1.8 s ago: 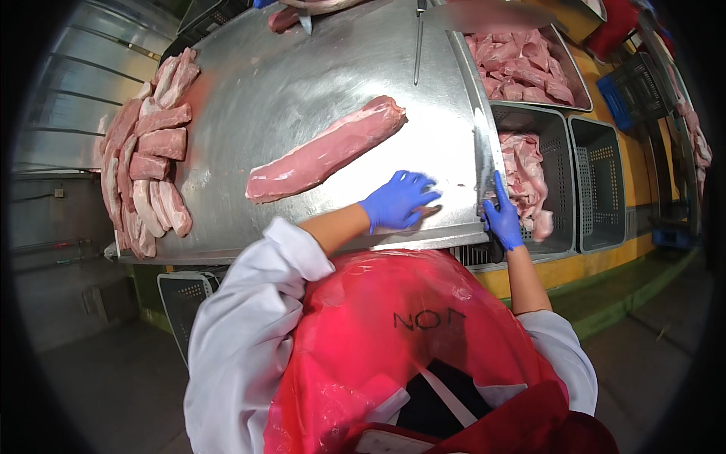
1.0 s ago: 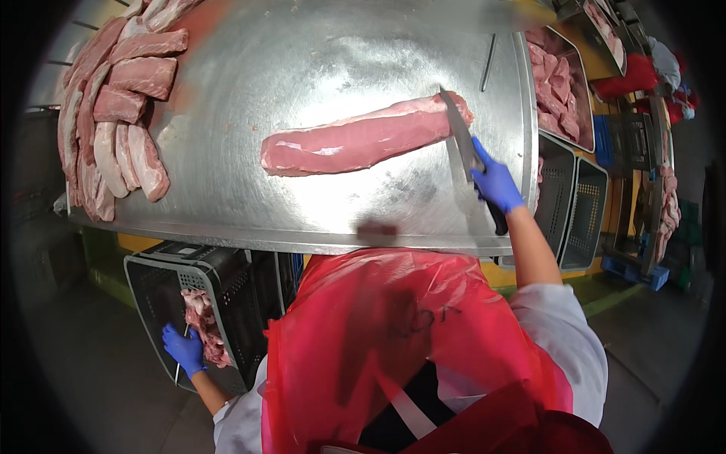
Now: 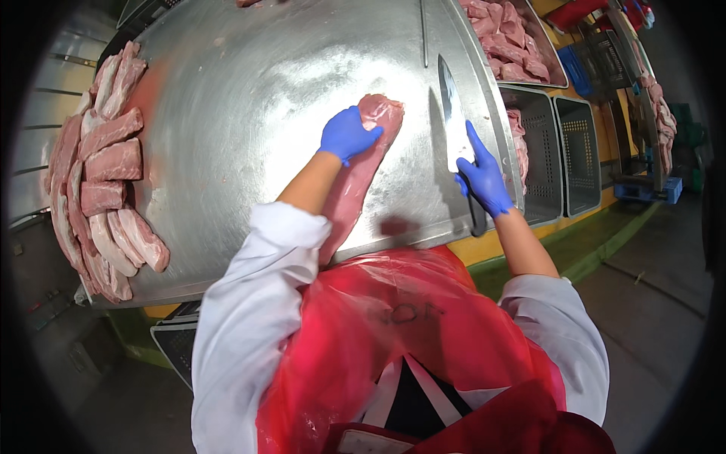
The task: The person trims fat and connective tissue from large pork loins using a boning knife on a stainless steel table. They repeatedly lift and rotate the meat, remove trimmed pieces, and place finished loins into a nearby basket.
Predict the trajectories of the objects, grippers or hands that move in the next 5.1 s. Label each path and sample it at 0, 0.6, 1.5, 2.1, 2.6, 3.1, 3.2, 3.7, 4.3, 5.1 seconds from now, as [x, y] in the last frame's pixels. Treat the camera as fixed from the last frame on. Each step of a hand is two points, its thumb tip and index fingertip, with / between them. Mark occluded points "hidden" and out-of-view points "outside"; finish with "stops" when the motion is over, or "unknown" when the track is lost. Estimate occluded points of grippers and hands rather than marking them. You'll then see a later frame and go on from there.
black-handled knife: [458, 142] [386, 166] [347, 141] [348, 212] [318, 238] [312, 276] [324, 273] [440, 129] [384, 108] [404, 154]
long smooth pork loin: [356, 176] [345, 176] [341, 187] [341, 185] [331, 240] [319, 319] [339, 305] [333, 165] [342, 169] [347, 176]
long fat strip: hidden hidden [331, 159] [320, 157] [284, 231] [244, 316] [383, 203] hidden hidden hidden
left hand: [368, 129]/[353, 124] [346, 116]/[341, 124] [353, 106]/[352, 110] [327, 104]/[326, 105] [239, 145]/[250, 153] [150, 239]/[148, 237] [422, 186]/[425, 161] [335, 105]/[328, 110] [340, 123]/[338, 130] [350, 128]/[346, 131]
right hand: [458, 165]/[467, 126] [385, 165]/[377, 137] [352, 161]/[345, 131] [350, 213]/[334, 181] [332, 249]/[313, 219] [321, 280]/[298, 254] [302, 272]/[280, 246] [437, 145]/[443, 112] [385, 121]/[388, 89] [405, 152]/[386, 126]

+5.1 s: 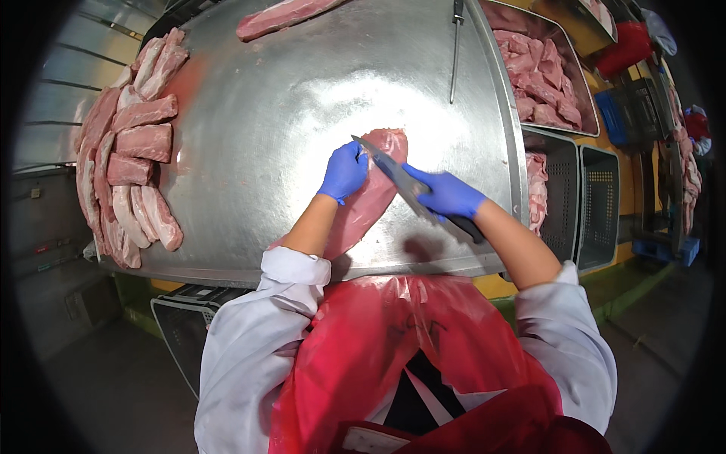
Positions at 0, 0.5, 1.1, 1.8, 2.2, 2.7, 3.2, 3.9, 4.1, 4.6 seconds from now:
black-handled knife: [414, 190] [391, 171] [403, 235] [391, 136] [403, 197] [402, 199] [382, 207] [339, 252] [301, 262] [355, 196]
long smooth pork loin: [361, 199] [363, 203] [357, 204] [358, 194] [357, 198] [354, 199] [348, 208] [317, 223] [316, 238] [316, 238]
ragged meat trimming: hidden hidden [350, 162] [348, 159] [349, 158] [355, 155] [365, 162] [279, 192] [193, 222] [222, 376]
left hand: [368, 155]/[364, 157] [370, 159]/[367, 158] [342, 134]/[339, 139] [341, 163]/[339, 161] [345, 159]/[343, 157] [349, 159]/[346, 157] [352, 160]/[349, 157] [262, 172]/[260, 167] [160, 233]/[147, 209] [236, 410]/[230, 411]
right hand: [415, 188]/[402, 159] [394, 173]/[383, 145] [411, 238]/[394, 203] [392, 142]/[391, 111] [408, 205]/[397, 172] [403, 200]/[398, 167] [378, 203]/[375, 171] [341, 257]/[323, 227] [310, 267]/[290, 246] [364, 208]/[350, 175]

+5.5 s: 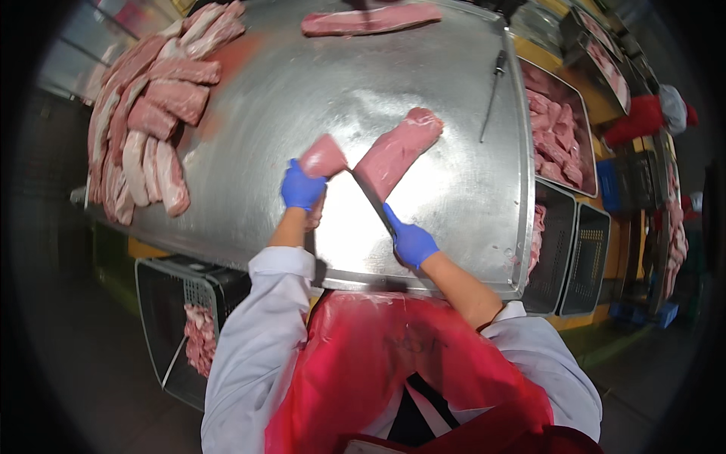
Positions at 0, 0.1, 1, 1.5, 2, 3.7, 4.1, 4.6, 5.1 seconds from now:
black-handled knife: [382, 215] [382, 221] [497, 268] [533, 250] [526, 236] [488, 217] [484, 224] [512, 236] [472, 209]
short pork loin half: [316, 176] [291, 171] hidden hidden hidden hidden hidden hidden hidden
honing steel: [492, 94] [492, 94] [492, 94] [488, 88] [439, 152] [446, 232] [471, 230] [504, 148] [504, 148]
left hand: [323, 178]/[298, 165] [302, 168]/[280, 159] [408, 156]/[400, 147] [473, 118]/[477, 112] [396, 152]/[392, 148] [394, 279]/[379, 270] [432, 256]/[435, 243] [477, 180]/[472, 160] [171, 157]/[156, 157]
right hand: [403, 238]/[390, 205] [402, 245]/[394, 216] [483, 294]/[500, 273] [518, 272]/[534, 255] [510, 268]/[526, 247] [499, 246]/[499, 249] [491, 245]/[489, 256] [515, 251]/[512, 255] [477, 229]/[472, 238]

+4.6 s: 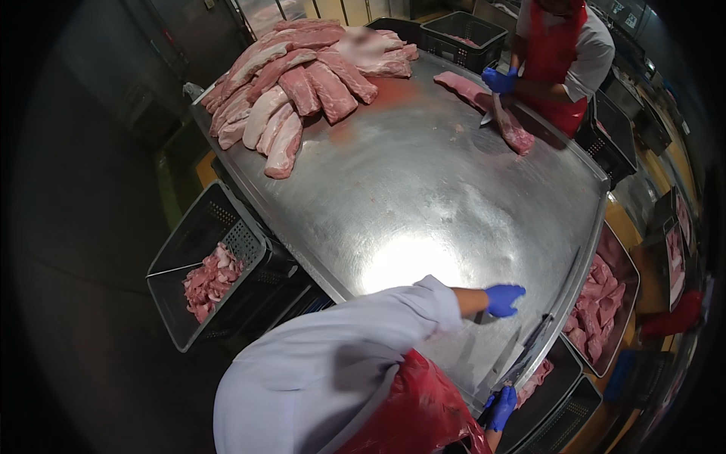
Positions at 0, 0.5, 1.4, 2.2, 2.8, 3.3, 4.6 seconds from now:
black-handled knife: [513, 372] [498, 332] [474, 314] [475, 347] [491, 300] [502, 279] [471, 329]
thick marbled pork loin: [278, 68] [278, 68] [287, 68] [294, 119] [455, 231] [493, 264] [490, 271]
left hand: [517, 312]/[523, 294] [301, 127]/[289, 117] [266, 93]/[261, 84] [308, 141]/[299, 154] [423, 248]/[421, 214] [424, 299]/[435, 279] [454, 305]/[449, 306]
right hand: [507, 385]/[502, 387] [491, 349]/[483, 354] [465, 328]/[460, 334] [461, 363]/[458, 365] [481, 317]/[478, 317] [493, 287]/[493, 291] [458, 346]/[483, 328]

